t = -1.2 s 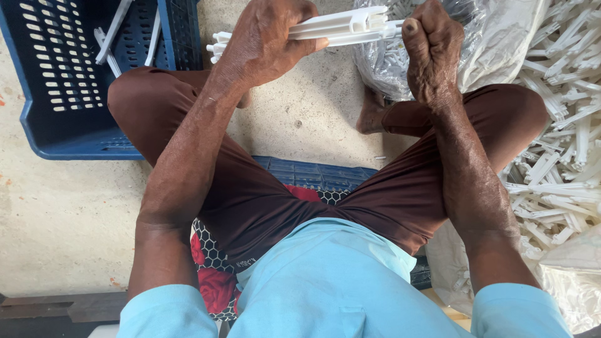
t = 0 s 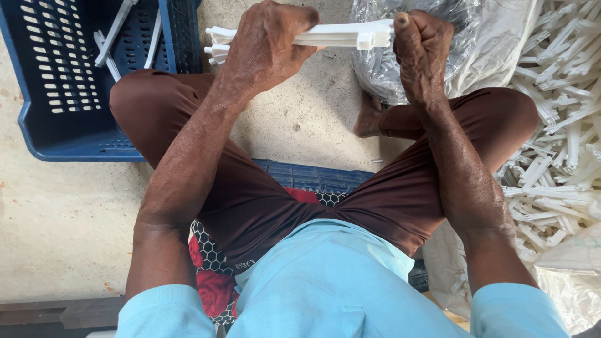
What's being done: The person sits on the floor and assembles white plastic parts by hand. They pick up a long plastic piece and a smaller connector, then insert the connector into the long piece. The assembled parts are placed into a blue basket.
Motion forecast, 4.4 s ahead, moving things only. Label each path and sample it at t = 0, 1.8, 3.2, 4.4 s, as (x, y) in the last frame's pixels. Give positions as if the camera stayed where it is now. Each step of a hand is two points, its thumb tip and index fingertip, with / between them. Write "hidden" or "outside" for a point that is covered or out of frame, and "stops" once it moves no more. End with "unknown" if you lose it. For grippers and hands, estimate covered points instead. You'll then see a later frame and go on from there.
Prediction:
long white plastic piece: (300, 36) hidden (104, 69) (104, 69)
long white plastic piece: (300, 45) hidden (306, 17) (306, 24)
right hand: (405, 22)/(409, 52) outside/(411, 7) (426, 3)/outside (409, 5)/(406, 16)

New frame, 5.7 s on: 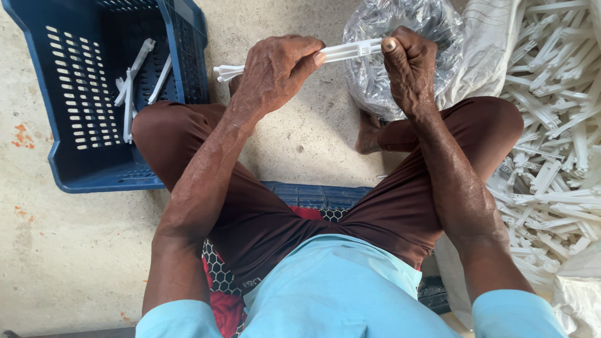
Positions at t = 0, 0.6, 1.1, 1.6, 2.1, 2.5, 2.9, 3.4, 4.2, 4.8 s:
right hand: (387, 41)/(385, 55) (395, 37)/(385, 49) (395, 41)/(387, 47) (390, 48)/(387, 58) (390, 48)/(390, 54) (387, 41)/(390, 59) (385, 40)/(388, 60) (384, 43)/(389, 58) (381, 43)/(390, 61) (389, 33)/(383, 68)

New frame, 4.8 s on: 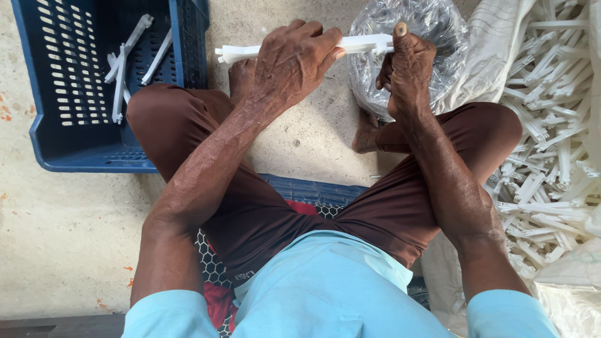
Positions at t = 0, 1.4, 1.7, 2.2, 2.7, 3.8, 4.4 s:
long white plastic piece: hidden hidden hidden hidden hidden (482, 191) (556, 174)
long white plastic piece: hidden hidden hidden hidden hidden (476, 188) (543, 167)
right hand: (403, 31)/(392, 65) (424, 19)/(417, 40) (469, 31)/(466, 27) (508, 200)/(511, 196) (460, 206)/(481, 213) (468, 209)/(473, 208) (520, 196)/(514, 175)

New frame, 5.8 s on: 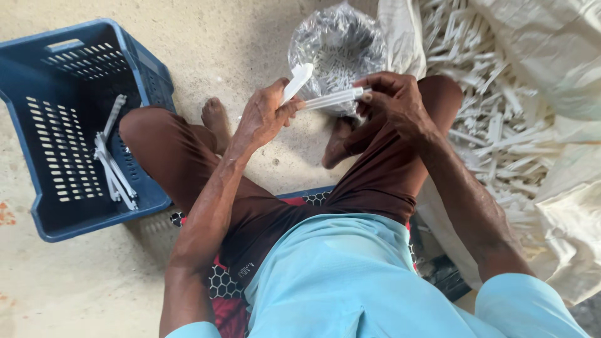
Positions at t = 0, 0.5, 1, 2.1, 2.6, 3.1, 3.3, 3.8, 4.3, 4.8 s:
long white plastic piece: (305, 104) (254, 37) outside (221, 23) (240, 29) (245, 29) (247, 29) (247, 45) stops
long white plastic piece: (282, 96) (236, 42) outside (212, 28) (227, 37) (229, 34) (232, 36) (228, 51) (230, 48) (232, 54)
handful of small white connectors: hidden hidden hidden (388, 43) (370, 17) (386, 16) (400, 5) (343, 20) (327, 21) (320, 19)
left hand: (304, 101)/(298, 93) (259, 27)/(262, 24) outside (226, 18)/(219, 10) (242, 26)/(235, 23) (248, 29)/(242, 24) (251, 31)/(245, 24) (248, 43)/(246, 40) (251, 41)/(250, 44) (255, 42)/(249, 39)
right hand: (360, 93)/(355, 83) (342, 44)/(345, 49) (337, 91)/(343, 78) (390, 25)/(388, 23) outside outside outside outside/(347, 2) (328, 4)/(326, 7) (319, 11)/(317, 13)

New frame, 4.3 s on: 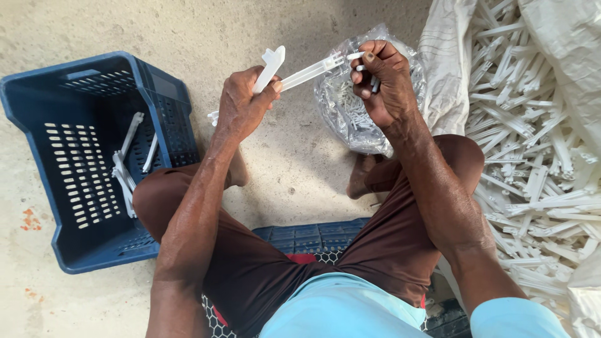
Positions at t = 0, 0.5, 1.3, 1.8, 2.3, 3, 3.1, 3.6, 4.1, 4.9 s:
long white plastic piece: (256, 89) (257, 95) (256, 97) (255, 95) (255, 97) stops
handful of small white connectors: (366, 69) (359, 66) (356, 67) (352, 72) (353, 73) hidden hidden hidden hidden hidden
right hand: (371, 51)/(367, 53) (358, 58)/(356, 59) (351, 62)/(352, 64) (346, 71)/(349, 67) (345, 72)/(345, 70) (344, 69)/(352, 71) (343, 69)/(352, 72) (347, 62)/(351, 82) (343, 65)/(351, 75) (344, 63)/(351, 82)

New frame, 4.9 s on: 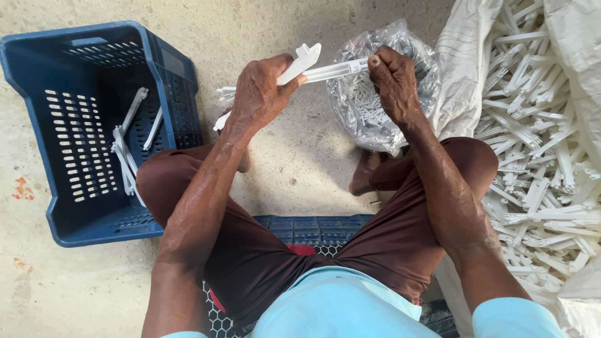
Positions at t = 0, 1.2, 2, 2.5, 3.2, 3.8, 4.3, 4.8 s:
long white plastic piece: (272, 84) (271, 85) (271, 85) (272, 87) (271, 86) (263, 82) (283, 74) (271, 97)
left hand: (303, 79)/(298, 67) (303, 81)/(297, 68) (302, 81)/(297, 67) (306, 83)/(301, 68) (306, 79)/(296, 63) (296, 79)/(291, 67) (312, 73)/(304, 51) (300, 88)/(296, 72)
right hand: (371, 56)/(374, 76) (370, 61)/(371, 78) (373, 59)/(373, 75) (366, 63)/(367, 81) (376, 61)/(376, 68) (350, 68)/(359, 77) (309, 62)/(312, 55) (376, 65)/(378, 62)

